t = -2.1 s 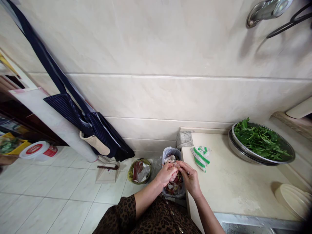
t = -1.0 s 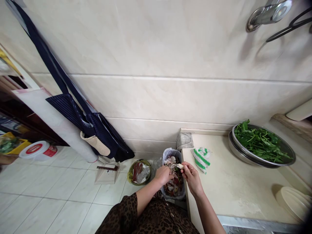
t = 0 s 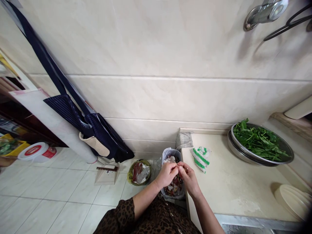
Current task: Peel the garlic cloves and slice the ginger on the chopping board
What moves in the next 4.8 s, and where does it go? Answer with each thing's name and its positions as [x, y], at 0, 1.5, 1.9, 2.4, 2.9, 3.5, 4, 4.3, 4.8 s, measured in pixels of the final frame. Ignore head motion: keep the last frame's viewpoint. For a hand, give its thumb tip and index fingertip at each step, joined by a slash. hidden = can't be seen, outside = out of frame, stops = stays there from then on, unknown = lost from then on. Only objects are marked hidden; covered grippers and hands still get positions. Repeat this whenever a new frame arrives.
garlic cloves: [177, 166] [182, 169] [179, 168] [190, 164] [180, 167] [174, 170] [170, 170] [170, 174] [172, 169]
left hand: [179, 166]/[175, 174] [181, 168]/[177, 179] [180, 169]/[176, 178] [177, 176]/[176, 179] [169, 158]/[175, 165] [177, 173]/[179, 167] [172, 171]/[175, 163] [173, 173]/[177, 163] [173, 174]/[176, 159]
right hand: [180, 167]/[177, 165] [183, 172]/[181, 169] [181, 170]/[178, 168] [194, 162]/[189, 165] [181, 168]/[183, 168] [175, 165]/[173, 167] [175, 167]/[173, 167] [178, 169]/[177, 171] [176, 167]/[174, 170]

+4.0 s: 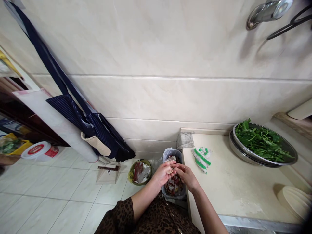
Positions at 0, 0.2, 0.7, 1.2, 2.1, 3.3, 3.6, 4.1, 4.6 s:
garlic cloves: [172, 170] [171, 174] [174, 169] [175, 166] [186, 164] [180, 171] [179, 172] [180, 167] [184, 167]
left hand: [173, 171]/[176, 162] [175, 173]/[178, 163] [174, 174]/[177, 159] [173, 175]/[178, 169] [176, 167]/[177, 171] [179, 172]/[177, 179] [178, 172]/[175, 177] [178, 171]/[174, 177] [175, 170]/[177, 172]
right hand: [176, 167]/[174, 167] [179, 169]/[178, 171] [177, 167]/[176, 170] [177, 165]/[177, 166] [189, 165]/[187, 164] [181, 171]/[179, 171] [179, 171]/[177, 172] [182, 166]/[181, 165] [186, 165]/[184, 163]

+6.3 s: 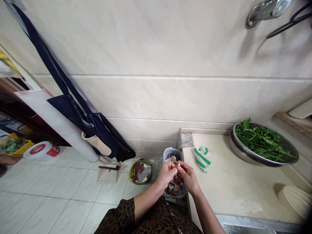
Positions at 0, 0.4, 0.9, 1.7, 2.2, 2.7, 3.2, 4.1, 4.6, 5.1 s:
garlic cloves: [177, 166] [177, 165] [178, 169] [176, 168] [186, 162] [180, 167] [179, 167] [179, 163] [180, 166] [180, 171]
right hand: [178, 167]/[175, 164] [180, 167]/[176, 165] [179, 169]/[175, 169] [177, 169]/[173, 168] [188, 162]/[185, 160] [181, 166]/[179, 166] [181, 167]/[178, 168] [180, 164]/[178, 164] [182, 166]/[180, 166] [181, 169]/[180, 172]

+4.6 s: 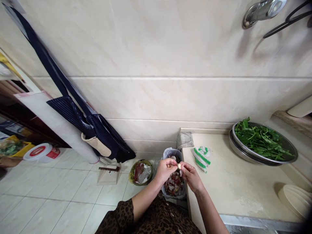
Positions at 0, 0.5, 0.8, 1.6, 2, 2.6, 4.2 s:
garlic cloves: [179, 166] [180, 171] [180, 173] [176, 166] [179, 168] [179, 166] [181, 167]
left hand: [178, 166]/[177, 166] [180, 171]/[177, 170] [180, 174]/[177, 170] [177, 169]/[174, 166] [176, 167]/[172, 166] [183, 171]/[179, 162] [179, 168]/[177, 175]
right hand: [182, 166]/[180, 166] [180, 169]/[180, 172] [180, 169]/[179, 173] [177, 168]/[175, 166] [182, 166]/[181, 166] [182, 166]/[182, 167] unknown

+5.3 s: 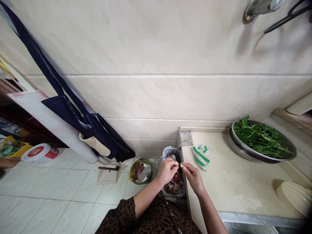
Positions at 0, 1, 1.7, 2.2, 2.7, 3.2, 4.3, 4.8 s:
left hand: [178, 167]/[179, 169] [176, 164]/[174, 168] [174, 168]/[175, 173] [175, 170]/[177, 171] [178, 168]/[177, 175] [177, 170]/[172, 176] [176, 169]/[177, 173] [178, 166]/[175, 165]

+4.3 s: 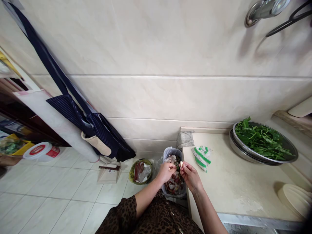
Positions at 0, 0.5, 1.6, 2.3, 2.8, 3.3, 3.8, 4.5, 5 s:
left hand: [176, 169]/[177, 173] [179, 166]/[176, 165] [177, 168]/[173, 167] [176, 167]/[177, 169] [176, 167]/[179, 165] [179, 167]/[176, 166] [181, 167]/[180, 174] [179, 166]/[177, 174] [180, 168]/[177, 176]

